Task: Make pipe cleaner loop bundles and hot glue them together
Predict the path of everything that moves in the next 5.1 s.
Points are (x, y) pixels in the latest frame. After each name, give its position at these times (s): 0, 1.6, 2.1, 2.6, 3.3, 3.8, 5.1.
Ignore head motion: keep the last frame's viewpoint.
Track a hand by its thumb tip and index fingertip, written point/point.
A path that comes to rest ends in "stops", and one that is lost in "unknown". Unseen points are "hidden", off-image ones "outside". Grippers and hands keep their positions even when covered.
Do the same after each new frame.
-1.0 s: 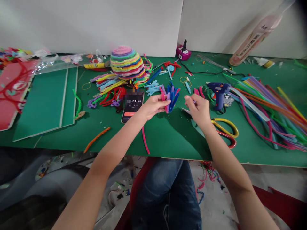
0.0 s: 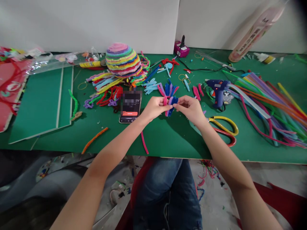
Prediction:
blue, purple and pink pipe cleaner loop bundle: (169, 104) (164, 95) (162, 98) (160, 100) (160, 94) (161, 95) (157, 89)
blue hot glue gun: (218, 87) (218, 87) (219, 86) (210, 84) (196, 94) (196, 94) (211, 88)
left hand: (175, 107)/(171, 107) (170, 99)/(166, 94) (169, 100)/(167, 98) (166, 91)/(162, 96) (166, 90)/(160, 93) (165, 92)/(163, 92) (159, 85)/(156, 86)

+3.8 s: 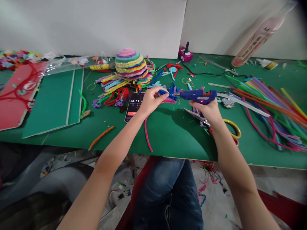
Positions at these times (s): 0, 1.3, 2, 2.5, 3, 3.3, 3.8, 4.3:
blue, purple and pink pipe cleaner loop bundle: (166, 96) (162, 91) (158, 88) (155, 87) (165, 99) (170, 105) (171, 111) (172, 110)
blue hot glue gun: (200, 96) (214, 91) (220, 93) stops
folded purple pipe cleaner piece: (196, 106) (196, 106) (196, 106) (195, 105) (190, 97) (183, 102) (179, 108) (177, 108)
left hand: (170, 94)/(168, 94) (164, 87)/(162, 88) (159, 85)/(156, 87) (153, 82)/(152, 85) (168, 96)/(167, 97) (173, 104)/(172, 103) (176, 111)/(173, 110) (176, 110)/(173, 109)
right hand: (189, 102)/(194, 103) (206, 96)/(212, 97) (204, 106)/(209, 114) (195, 108)/(200, 109) (190, 100)/(194, 102) (181, 106)/(182, 103) (178, 112)/(178, 110) (176, 112)/(177, 111)

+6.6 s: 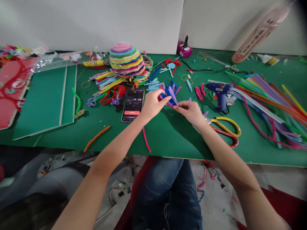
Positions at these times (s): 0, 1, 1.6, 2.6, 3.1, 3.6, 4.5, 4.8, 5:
blue, purple and pink pipe cleaner loop bundle: (169, 98) (172, 95) (172, 95) (170, 91) (174, 95) (174, 97) (174, 100) stops
folded purple pipe cleaner piece: (173, 96) (173, 89) (174, 90) (176, 86) (182, 92) (181, 96) stops
left hand: (170, 97)/(167, 98) (174, 95)/(171, 86) (175, 101)/(169, 86) (175, 95)/(173, 97) (177, 99)/(174, 100) (176, 100)/(173, 102) (175, 103)/(174, 103) stops
right hand: (173, 107)/(173, 109) (181, 98)/(182, 96) (183, 96)/(184, 96) (178, 97)/(179, 98) (178, 97)/(178, 99) (175, 100)/(177, 103) (175, 100)/(178, 104) (175, 100)/(178, 104) (175, 100)/(179, 101)

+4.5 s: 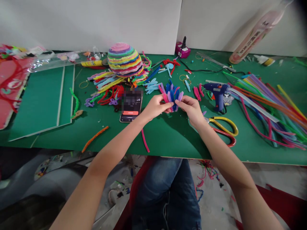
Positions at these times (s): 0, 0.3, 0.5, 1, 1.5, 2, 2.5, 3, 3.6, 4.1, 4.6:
blue, purple and pink pipe cleaner loop bundle: (173, 100) (173, 100) (172, 100) (171, 100) (170, 100) (171, 100) (170, 100) (170, 100) (167, 95) (167, 94) (165, 91)
folded purple pipe cleaner piece: (180, 98) (179, 98) (179, 97) (178, 97) (177, 98) (177, 98) (177, 97) (177, 97) (173, 93) (173, 92) (171, 89)
left hand: (174, 103)/(173, 103) (174, 103)/(173, 103) (174, 104)/(173, 103) (177, 103)/(172, 104) (175, 103)/(172, 106) (175, 102)/(171, 102) (175, 102)/(172, 104) (177, 103)/(172, 103) (175, 97)/(168, 100) (175, 95)/(167, 97) (173, 93)/(165, 96)
right hand: (173, 100)/(176, 103) (173, 100)/(176, 104) (173, 100)/(177, 101) (175, 99)/(176, 102) (175, 102)/(177, 102) (175, 102)/(178, 103) (174, 102)/(177, 103) (175, 101)/(178, 102) (175, 98)/(174, 103) (171, 104)/(172, 107) (169, 107)/(170, 106)

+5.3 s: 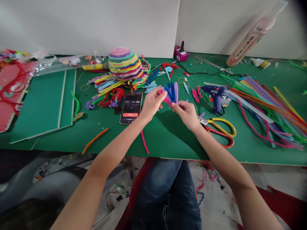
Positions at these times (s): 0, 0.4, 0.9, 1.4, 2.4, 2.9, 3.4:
blue, purple and pink pipe cleaner loop bundle: (171, 95) (168, 99) (166, 100) (167, 99) (157, 95) stops
blue hot glue gun: (215, 91) (215, 91) (215, 91) (215, 91) (224, 86) (228, 84) (194, 99)
folded purple pipe cleaner piece: (176, 92) (171, 96) (170, 97) (171, 97) (159, 94) stops
left hand: (168, 89)/(166, 95) (167, 90)/(164, 92) (170, 93)/(169, 93) (170, 93)/(171, 86) (155, 90)/(154, 78) (151, 84)/(152, 77) (152, 83)/(152, 72)
right hand: (170, 102)/(174, 112) (167, 107)/(174, 115) stops

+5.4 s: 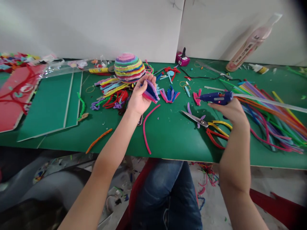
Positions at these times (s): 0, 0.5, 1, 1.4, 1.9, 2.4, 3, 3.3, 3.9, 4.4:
blue, purple and pink pipe cleaner loop bundle: (151, 92) (150, 92) (160, 100) (163, 105) (162, 104) (160, 102) (161, 103) (163, 105) (165, 107) (165, 106)
folded purple pipe cleaner piece: (153, 89) (152, 89) (163, 100) (167, 104) (166, 103) (163, 101) (163, 102) (166, 104) stops
folded pink pipe cleaner piece: (200, 95) (200, 95) (200, 95) (198, 99) (204, 91) (214, 93) (170, 105) stops
left hand: (147, 81)/(145, 69) (145, 82)/(145, 71) (160, 90)/(160, 87) (166, 95)/(166, 92) (164, 94)/(165, 90) (161, 92)/(162, 90) (163, 93)/(165, 91) (165, 95)/(167, 94) (167, 98)/(169, 96) (167, 98)/(170, 96)

